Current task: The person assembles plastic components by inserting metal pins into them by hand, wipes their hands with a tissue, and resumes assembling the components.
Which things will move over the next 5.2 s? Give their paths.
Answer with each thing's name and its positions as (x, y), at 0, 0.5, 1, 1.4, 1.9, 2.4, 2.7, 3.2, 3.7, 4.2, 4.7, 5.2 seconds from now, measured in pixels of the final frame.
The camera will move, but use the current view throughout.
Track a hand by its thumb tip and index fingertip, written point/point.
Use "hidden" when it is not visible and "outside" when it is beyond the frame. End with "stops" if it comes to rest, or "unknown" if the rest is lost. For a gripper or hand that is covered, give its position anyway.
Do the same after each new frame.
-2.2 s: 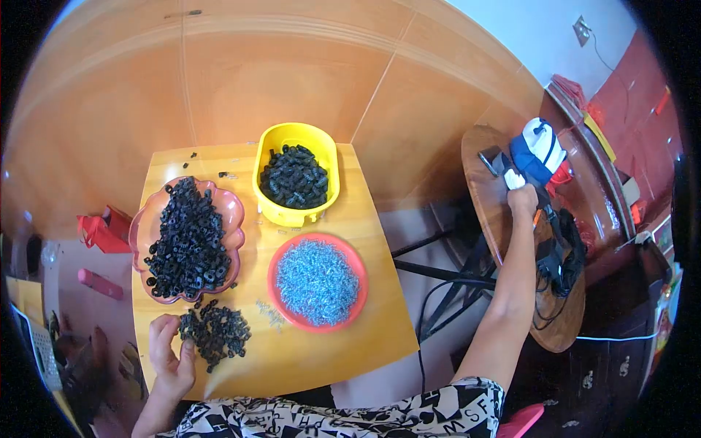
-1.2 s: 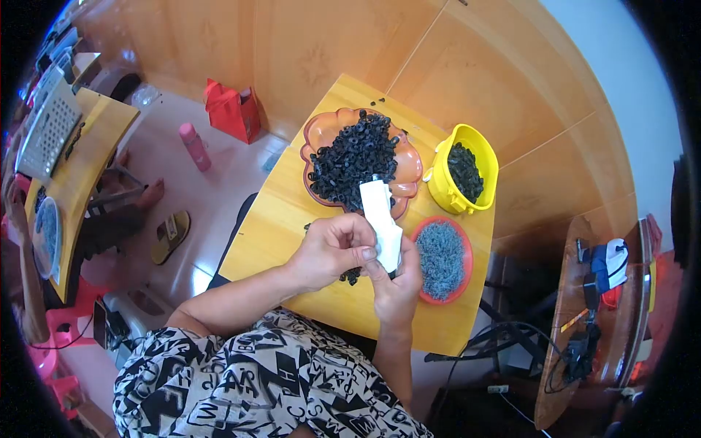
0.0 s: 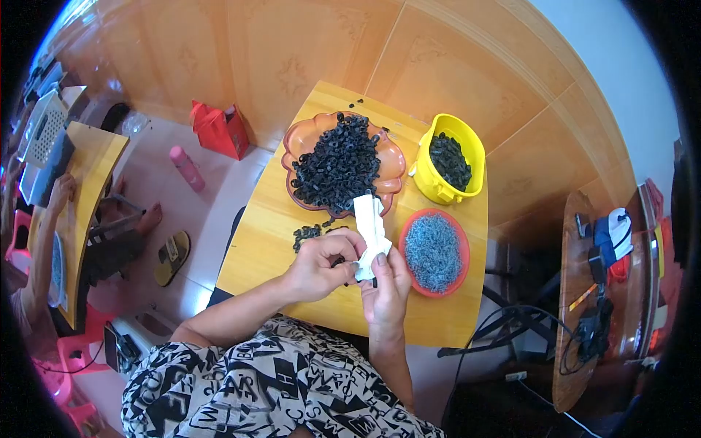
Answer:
white tissue sheet: (371, 235) (370, 233) (369, 230) (352, 235) (353, 245) (345, 253) (344, 252) (353, 248) (339, 243) (336, 244) (345, 239) (340, 242)
folded white tissue stack: (370, 224) (369, 223) (388, 232) (380, 239) (376, 242) (373, 244) (366, 227) (388, 227) (585, 251) (589, 249) stops
left hand: (357, 268)/(353, 270) (362, 263)/(356, 264) (344, 264)/(342, 261) (349, 242)/(355, 229) (345, 254)/(349, 231) (340, 257)/(348, 230) (352, 254)/(357, 233) (343, 234)/(349, 218) (323, 239)/(329, 217) (328, 240)/(330, 221) (338, 233)/(337, 218) (334, 237)/(334, 217)
right hand: (381, 256)/(374, 238) (377, 259)/(387, 241) (393, 254)/(388, 238) (386, 256)/(380, 242) (391, 254)/(374, 243) (396, 258)/(384, 248) (371, 271)/(376, 249) (407, 265)/(399, 252) (588, 260)/(588, 266) (584, 259)/(586, 265) (586, 255)/(588, 258) (590, 258)/(599, 260)

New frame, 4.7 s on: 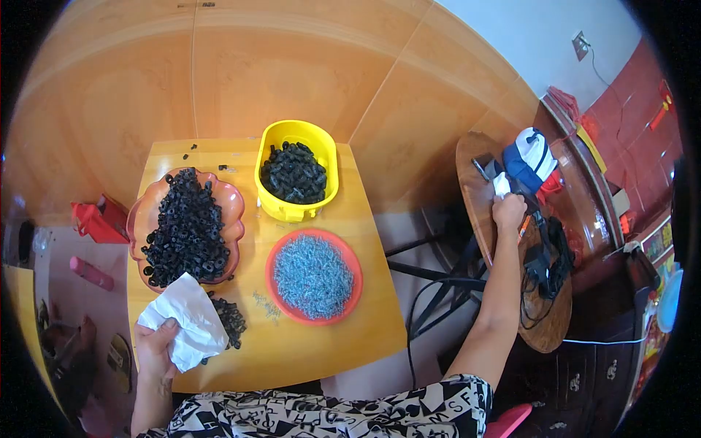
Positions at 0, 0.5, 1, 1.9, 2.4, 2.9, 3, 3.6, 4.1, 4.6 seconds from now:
white tissue sheet: (188, 321) (185, 326) (171, 372) hidden outside outside hidden hidden hidden hidden
folded white tissue stack: (502, 185) (503, 188) (490, 212) stops
left hand: (175, 321)/(175, 301) (174, 326)/(173, 302) (163, 367)/(165, 344) unknown
right hand: (501, 198)/(506, 199) (508, 199)/(520, 196) (192, 355)/(159, 290) unknown

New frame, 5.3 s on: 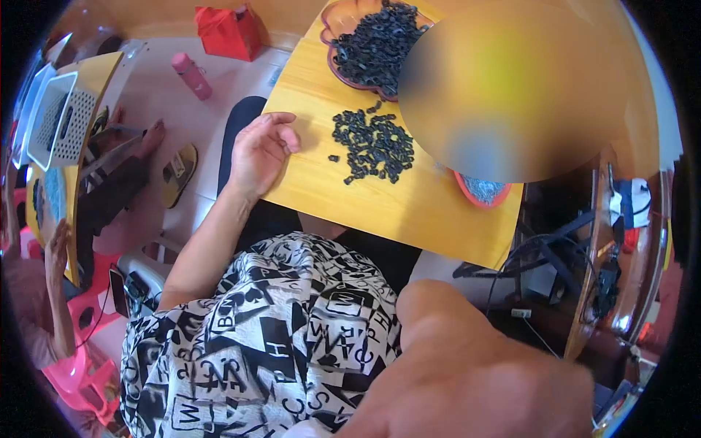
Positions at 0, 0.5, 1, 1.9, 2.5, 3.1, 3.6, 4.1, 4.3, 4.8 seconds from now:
white tissue sheet: (307, 431) (388, 419) (404, 295) hidden hidden hidden hidden (383, 329) (381, 333) hidden
left hand: (267, 117)/(292, 117) (270, 128)/(294, 127) (375, 297)/(370, 283) (399, 289)/(400, 284) (400, 302)/(404, 293) (380, 324)/(383, 313) (380, 313)/(374, 299) (370, 325)/(375, 311) (380, 321)/(382, 311) (395, 308)/(392, 302)
right hand: outside (538, 409)/(527, 397) (405, 294)/(407, 285) (354, 237)/(362, 225) (368, 258)/(377, 245) (384, 343)/(387, 339) (376, 316)/(382, 300) (381, 338)/(384, 325) (376, 338)/(379, 326) (384, 312)/(389, 307)

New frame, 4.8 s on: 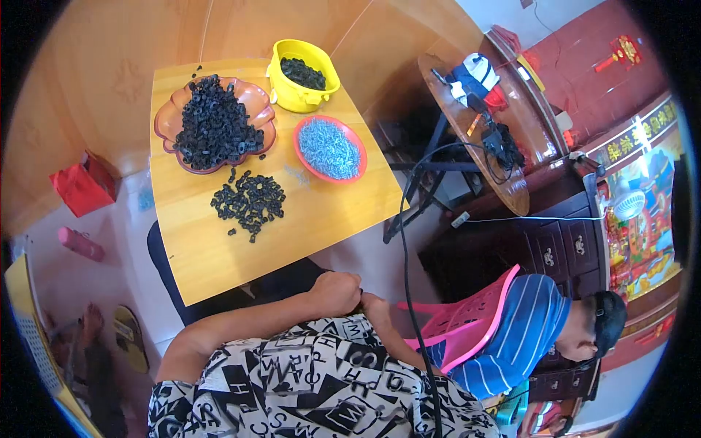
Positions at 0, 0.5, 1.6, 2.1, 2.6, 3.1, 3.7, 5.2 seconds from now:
left hand: (355, 291)/(350, 291) (356, 278)/(351, 277) (349, 305)/(349, 298) (348, 311)/(344, 307) (316, 296)/(316, 291) (288, 289)/(286, 279) (248, 235)/(240, 221) (232, 229)/(239, 220)
right hand: (355, 304)/(354, 298) (347, 296)/(336, 291) (346, 296)/(338, 298) (343, 305)/(342, 303) (331, 300)/(328, 299) (327, 254)/(328, 251) (306, 192)/(306, 181) (251, 220)/(248, 215)

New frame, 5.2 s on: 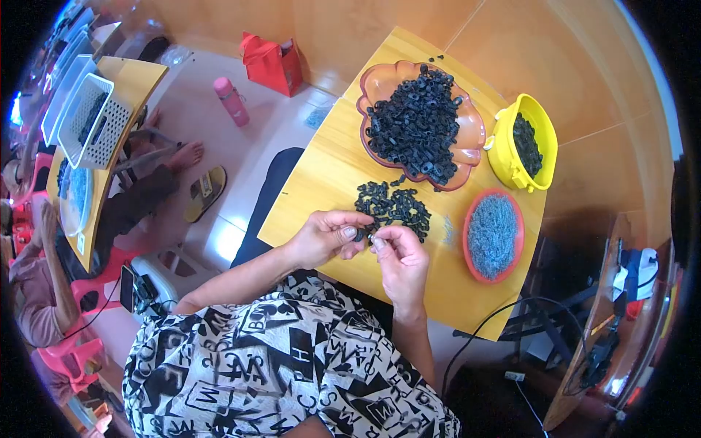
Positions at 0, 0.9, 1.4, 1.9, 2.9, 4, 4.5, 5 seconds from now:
small black plastic component: (360, 234) (356, 225) (355, 226) (357, 223) (356, 225) (358, 230) (357, 240) (477, 177)
small black plastic component: hidden hidden hidden hidden (375, 227) (365, 229) (363, 241) (479, 180)
left hand: (353, 232)/(367, 229) (350, 225)/(358, 216) (353, 228)/(360, 221) (350, 223)/(359, 217) (349, 224)/(358, 217) (358, 229)/(363, 228) (357, 240)/(363, 238) (355, 227)/(365, 209)
right hand: (376, 241)/(377, 235) (366, 235)/(369, 227) (360, 232)/(366, 229) (422, 215)/(428, 206) (377, 230)/(377, 220) (366, 234)/(367, 224) (363, 241)/(368, 239) (483, 187)/(479, 184)

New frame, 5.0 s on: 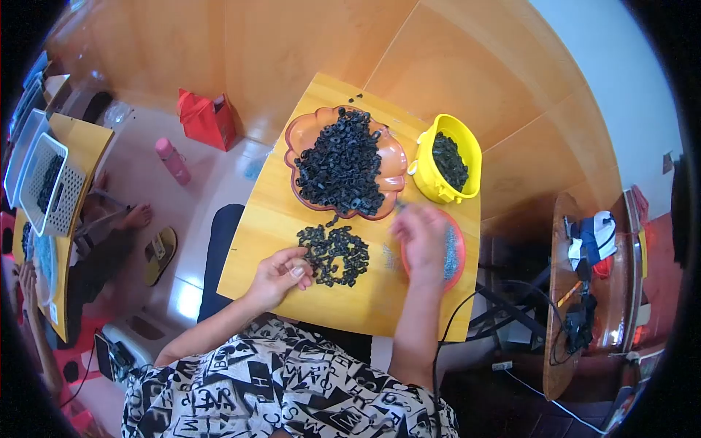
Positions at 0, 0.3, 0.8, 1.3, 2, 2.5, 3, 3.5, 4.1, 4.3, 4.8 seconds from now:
handful of black plastic components: hidden hidden (338, 172) (338, 172) (352, 150) (349, 167) (358, 156) (370, 155) (316, 250) stops
left hand: (300, 269)/(306, 251) (303, 270)/(307, 254) (306, 275)/(311, 259) (330, 208)/(347, 150) (343, 183)/(357, 129) (322, 204)/(357, 141) (341, 164)/(356, 140) (364, 140)/(370, 143) (305, 237)/(315, 232) stops
right hand: (406, 211)/(402, 210) (475, 172)/(470, 173) (355, 200)/(365, 177) (340, 196)/(358, 158) (356, 134)/(365, 119) (349, 200)/(361, 147) (353, 165)/(362, 140) (379, 143)/(366, 140) (326, 235)/(318, 231) (323, 234)/(319, 230) (321, 239)/(320, 237)

